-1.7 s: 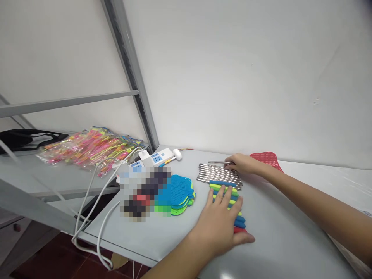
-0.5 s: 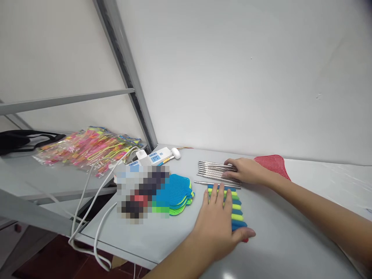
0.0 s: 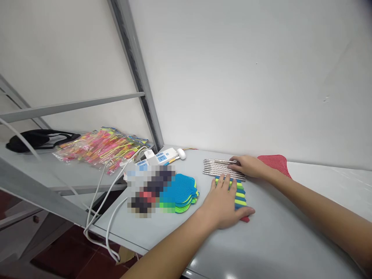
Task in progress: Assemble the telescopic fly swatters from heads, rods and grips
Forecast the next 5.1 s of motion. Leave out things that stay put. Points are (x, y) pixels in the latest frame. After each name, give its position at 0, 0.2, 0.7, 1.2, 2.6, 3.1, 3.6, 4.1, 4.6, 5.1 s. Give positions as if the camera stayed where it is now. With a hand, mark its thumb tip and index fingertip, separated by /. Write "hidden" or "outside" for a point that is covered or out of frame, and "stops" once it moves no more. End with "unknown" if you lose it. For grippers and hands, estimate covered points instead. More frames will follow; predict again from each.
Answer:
red fly swatter head: (274, 164) (274, 163) (289, 166) (364, 220) (338, 274) outside (189, 239) (171, 186) (168, 192) (168, 192)
telescopic metal rod: (228, 161) (228, 160) (235, 163) (251, 217) hidden outside (161, 278) (153, 242) (149, 242) (202, 252)
red handle grip: (244, 219) (244, 218) (244, 219) hidden (232, 216) stops
left hand: (255, 211)/(238, 179) (253, 209)/(238, 178) (255, 208)/(243, 181) (248, 227)/(244, 215) outside (220, 256)/outside (175, 219)/(184, 216) (144, 207)/(159, 221) (143, 211)/(153, 235) (176, 207)/(188, 230)
right hand: (229, 165)/(230, 163) (230, 164)/(231, 162) (238, 166)/(239, 165) (259, 215)/(261, 215) (294, 263)/(262, 251) (361, 194)/outside (208, 270)/(192, 268) (199, 185)/(185, 185) (199, 201)/(190, 192) (216, 277)/(207, 260)

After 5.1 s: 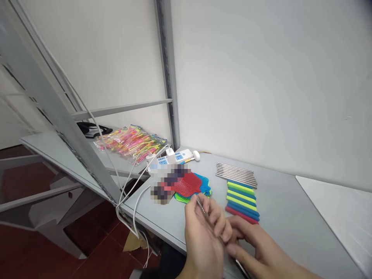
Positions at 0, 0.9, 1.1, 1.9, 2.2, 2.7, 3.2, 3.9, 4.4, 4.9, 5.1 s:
red fly swatter head: (187, 184) (195, 183) (197, 181) (204, 183) (200, 181) (199, 179) stops
telescopic metal rod: (218, 231) (246, 171) (257, 179) (262, 191) (262, 194) (263, 195) (260, 195) (270, 204) (241, 163) (231, 162) (232, 162)
stack of blue and green swatter heads: (198, 189) (198, 189) (198, 189) (206, 193) (206, 191) (208, 189) (207, 188) (201, 192) stops
left hand: (198, 194)/(207, 212) (198, 203)/(203, 190) (201, 200)/(205, 189) (212, 202)/(210, 186) (211, 200)/(208, 186) (207, 195)/(204, 183) (206, 194)/(203, 183) (245, 188)/(248, 191) (257, 218)/(256, 220) (259, 221)/(252, 223) (256, 215)/(255, 220)
right hand: (229, 250)/(220, 241) (263, 180)/(252, 186) (276, 191)/(265, 193) (280, 202)/(271, 203) (277, 203)/(269, 205) (279, 205)/(269, 205) (277, 205)/(268, 206) (277, 210)/(267, 208) (250, 165)/(249, 168) (236, 161)/(232, 164) (236, 161)/(233, 165)

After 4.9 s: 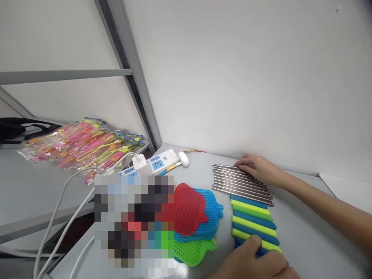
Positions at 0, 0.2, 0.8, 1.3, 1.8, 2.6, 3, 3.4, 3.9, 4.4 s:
telescopic metal rod: (234, 167) (234, 166) (240, 171) (240, 171) (240, 171) (240, 171) (233, 167) (231, 151) hidden hidden
left hand: (292, 278)/outside (288, 271)/outside outside outside outside outside outside outside outside outside
right hand: (240, 165)/(234, 168) (241, 166)/(236, 170) (305, 236)/(286, 220) outside outside (280, 203)/(272, 200) (220, 163)/(219, 159) (227, 152)/(232, 155) unknown

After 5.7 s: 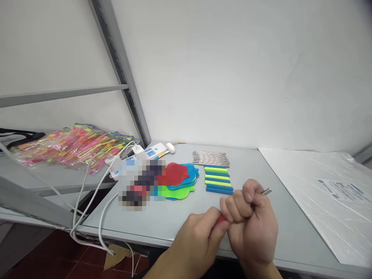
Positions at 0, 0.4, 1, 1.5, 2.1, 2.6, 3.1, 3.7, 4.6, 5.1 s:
red fly swatter head: (174, 174) (174, 174) (171, 174) (171, 183) (260, 188) (278, 198) (281, 198) (269, 199) (273, 208) (261, 211)
telescopic metal rod: (249, 204) (232, 203) (140, 198) (141, 194) (228, 201) (239, 214) (243, 218) (237, 220) (237, 230) (236, 241)
red handle grip: (219, 222) (211, 224) (147, 237) (147, 228) hidden hidden hidden hidden hidden outside
left hand: (222, 221)/(222, 233) (214, 222)/(219, 227) (145, 205)/(153, 207) (144, 202)/(153, 203) (221, 211)/(226, 218) (232, 223)/(239, 231) (237, 228)/(241, 234) (231, 227)/(238, 240) (231, 241)/(223, 261) (239, 240)/(240, 263)
right hand: (245, 191)/(251, 203) (228, 190)/(232, 203) (167, 197)/(165, 182) (168, 194)/(162, 193) (272, 193)/(269, 204) (292, 204)/(287, 221) (297, 207)/(290, 221) (283, 204)/(279, 221) (251, 216)/(262, 247) (247, 221)/(256, 248)

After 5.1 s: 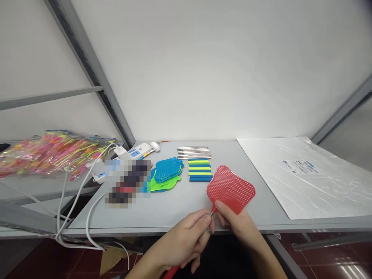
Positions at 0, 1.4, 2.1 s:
red fly swatter head: (230, 191) (352, 154) outside
telescopic metal rod: (209, 216) (255, 204) (293, 224)
red handle grip: (172, 271) hidden (127, 259)
left hand: (211, 215)/(213, 232) (198, 252)/(191, 263) (129, 270)/(131, 259)
right hand: (218, 199)/(226, 219) (248, 195)/(238, 213) (338, 189)/(329, 203)

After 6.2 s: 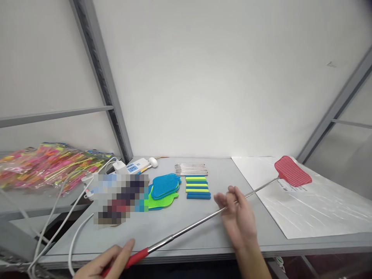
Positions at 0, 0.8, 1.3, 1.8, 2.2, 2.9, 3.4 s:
red fly swatter head: (292, 171) (251, 192) (236, 195) (228, 205) (262, 147) (229, 170) (229, 167)
telescopic metal rod: (212, 215) (195, 224) (196, 227) (188, 233) (241, 181) (236, 183) hidden
red handle grip: hidden hidden hidden (164, 252) (231, 208) hidden hidden
right hand: (235, 187)/(232, 189) (227, 195)/(216, 197) (228, 195)/(209, 192) (223, 207)/(206, 203) (227, 195)/(230, 182) (239, 190)/(238, 185) (198, 163)/(199, 160)

